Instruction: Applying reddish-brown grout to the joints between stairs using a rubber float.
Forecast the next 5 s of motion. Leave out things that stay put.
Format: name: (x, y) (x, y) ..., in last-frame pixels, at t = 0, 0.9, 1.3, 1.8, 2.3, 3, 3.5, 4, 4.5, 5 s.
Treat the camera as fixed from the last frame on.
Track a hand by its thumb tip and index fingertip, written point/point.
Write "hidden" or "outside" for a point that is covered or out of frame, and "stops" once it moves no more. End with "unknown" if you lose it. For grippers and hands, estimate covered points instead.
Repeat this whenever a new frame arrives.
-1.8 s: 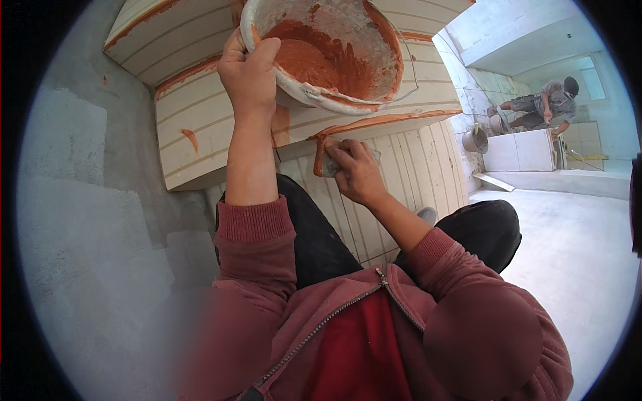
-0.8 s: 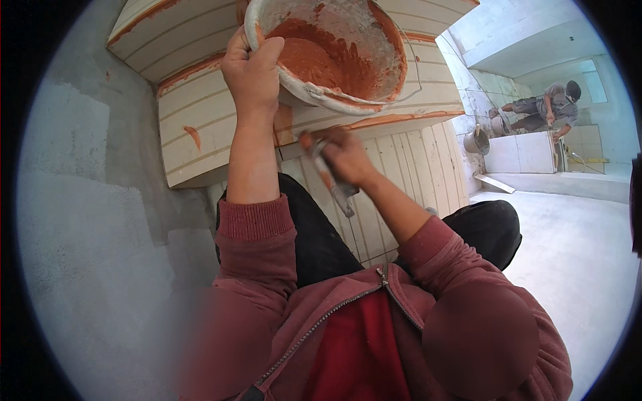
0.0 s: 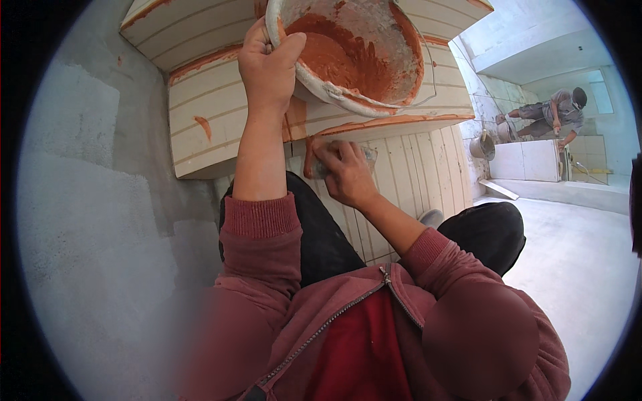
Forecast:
white bucket of reddish-brown grout: (343, 57) (349, 55) (344, 57) (347, 61) (346, 60) (347, 61) (347, 58) (355, 59) (362, 53) (347, 52)
grout-smeared rubber float: (337, 160) (343, 162) (376, 162) (320, 172) (327, 164) (333, 167) (324, 183) (322, 161) (421, 148) (353, 176)
left hand: (298, 36)/(294, 26) (304, 37)/(302, 29) (297, 37)/(295, 30) (300, 38)/(303, 30) (304, 40)/(304, 27) (306, 41)/(307, 32) (306, 45)/(304, 49) (315, 44)/(312, 42) (325, 37)/(322, 38) (308, 48)/(307, 47)
right hand: (335, 173)/(317, 150) (354, 165)/(346, 138) (383, 141)/(374, 126) (325, 179)/(308, 155) (321, 173)/(303, 154) (332, 172)/(317, 152) (329, 171)/(317, 152) (334, 161)/(325, 138) (435, 140)/(435, 122) (358, 166)/(345, 146)

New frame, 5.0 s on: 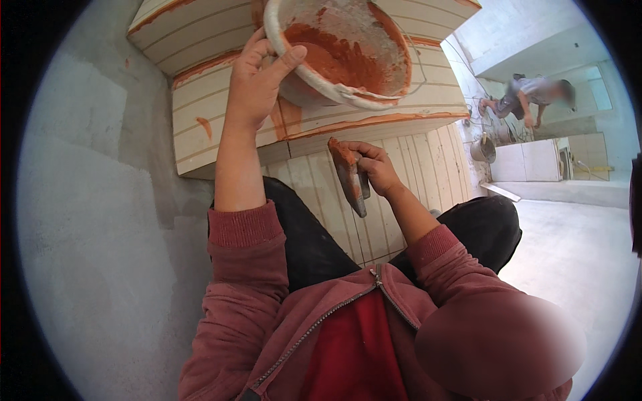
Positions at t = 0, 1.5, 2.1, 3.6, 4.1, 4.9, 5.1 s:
white bucket of reddish-brown grout: (336, 53) (329, 60) (328, 57) (333, 58) (329, 59) (347, 49) (375, 58)
grout-smeared rubber float: (349, 176) (312, 178) (306, 172) (313, 161) (313, 179) (420, 168) (445, 153)
left hand: (300, 50)/(300, 50) (298, 57)/(295, 60) (295, 58)/(292, 62) (302, 57)/(299, 61) (295, 56)/(295, 58) (290, 48)/(295, 23) (314, 43)/(321, 27)
right hand: (353, 166)/(341, 147) (312, 167)/(299, 149) (311, 179)/(294, 158) (311, 178)/(294, 159) (320, 163)/(307, 142) (418, 140)/(404, 139) (450, 128)/(437, 123)

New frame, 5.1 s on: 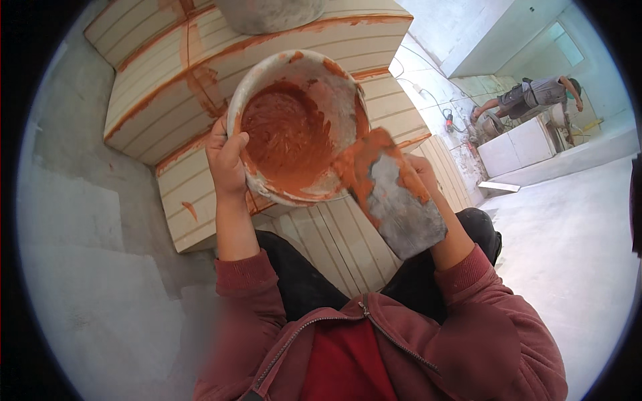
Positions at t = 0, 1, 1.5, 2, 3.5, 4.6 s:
white bucket of reddish-brown grout: (297, 127) (325, 130) (264, 121) (258, 137) stops
grout-smeared rubber float: (391, 192) (308, 170) (341, 165) (286, 236) (233, 241) (229, 247)
left hand: (242, 132)/(244, 114) (262, 122)/(261, 110) (206, 140)/(216, 147) (266, 272)/(253, 241) (217, 247)/(218, 251) (213, 250)/(214, 263)
right hand: (390, 167)/(377, 165) (300, 151)/(292, 162) (333, 137)/(305, 130) (262, 200)/(246, 210) unknown

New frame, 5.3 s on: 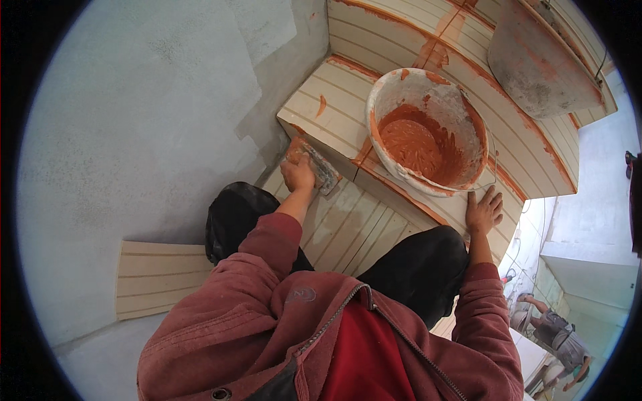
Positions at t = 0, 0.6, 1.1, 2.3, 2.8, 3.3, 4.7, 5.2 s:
grout-smeared rubber float: (316, 166) (318, 161) (304, 171) (313, 174) (317, 162) (315, 172) (319, 160) (319, 179)
left hand: (305, 153)/(291, 160) (309, 151)/(291, 156) (289, 157)/(290, 160) (312, 157)/(307, 145) (307, 152)/(309, 154) (302, 161)/(292, 164) (312, 151)/(296, 153) (308, 160)/(313, 163)

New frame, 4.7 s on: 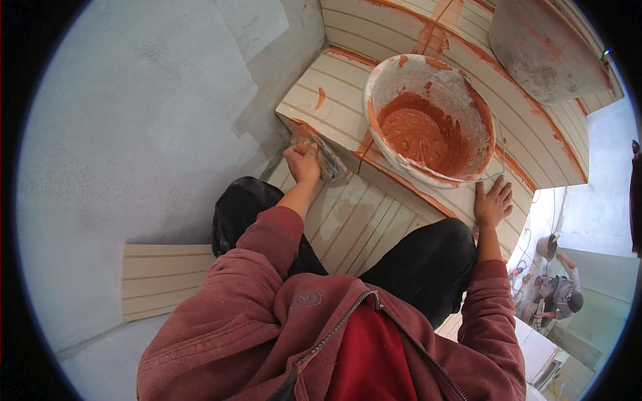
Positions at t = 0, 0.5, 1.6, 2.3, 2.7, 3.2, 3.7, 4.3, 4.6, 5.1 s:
white bucket of reddish-brown grout: (427, 122) (427, 122) (427, 122) (427, 122) (427, 122) (427, 122) (427, 122) (427, 122) (423, 118) (417, 159)
grout-smeared rubber float: (321, 153) (322, 174) (311, 160) (330, 159) (321, 149) (321, 142) (332, 156) (388, 97) (346, 120) (406, 181)
left hand: (313, 145)/(297, 148) (311, 154)/(315, 157) (300, 146)/(308, 140) (309, 150)/(302, 144) (304, 144)/(297, 138) (321, 140)/(305, 133) (317, 145)/(305, 133) (363, 65)/(378, 54) (313, 92)/(334, 78) (427, 160)/(418, 152)

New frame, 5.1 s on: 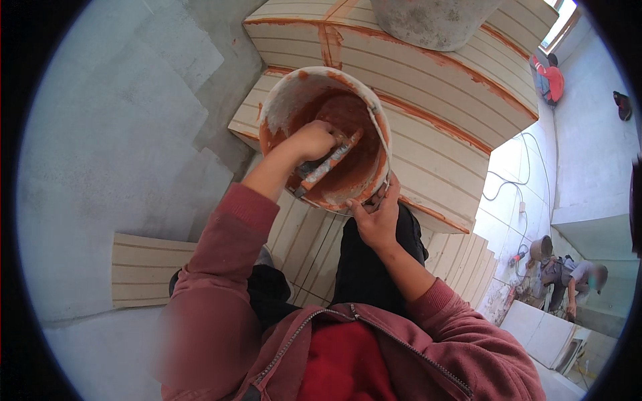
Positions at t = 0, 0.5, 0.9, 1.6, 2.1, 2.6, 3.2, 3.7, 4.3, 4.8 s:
white bucket of reddish-brown grout: (325, 138) (322, 144) (327, 141) (351, 115) stops
grout-smeared rubber float: (328, 162) (326, 164) (334, 165) (250, 165) (286, 162) (295, 156) (293, 153) (273, 157) (278, 159) (297, 155)
left hand: (340, 139)/(337, 136) (341, 150)/(344, 150) (348, 150)/(349, 145) (227, 165)/(236, 154) (275, 157)/(271, 151) (280, 156)/(270, 151) (278, 152)/(265, 147) (259, 155)/(254, 147) (270, 158)/(262, 151) (285, 156)/(272, 147)
right hand: (352, 199)/(382, 167) (350, 204)/(376, 172) (349, 200)/(381, 170) (442, 135)/(446, 126) (440, 156)/(458, 141) stops

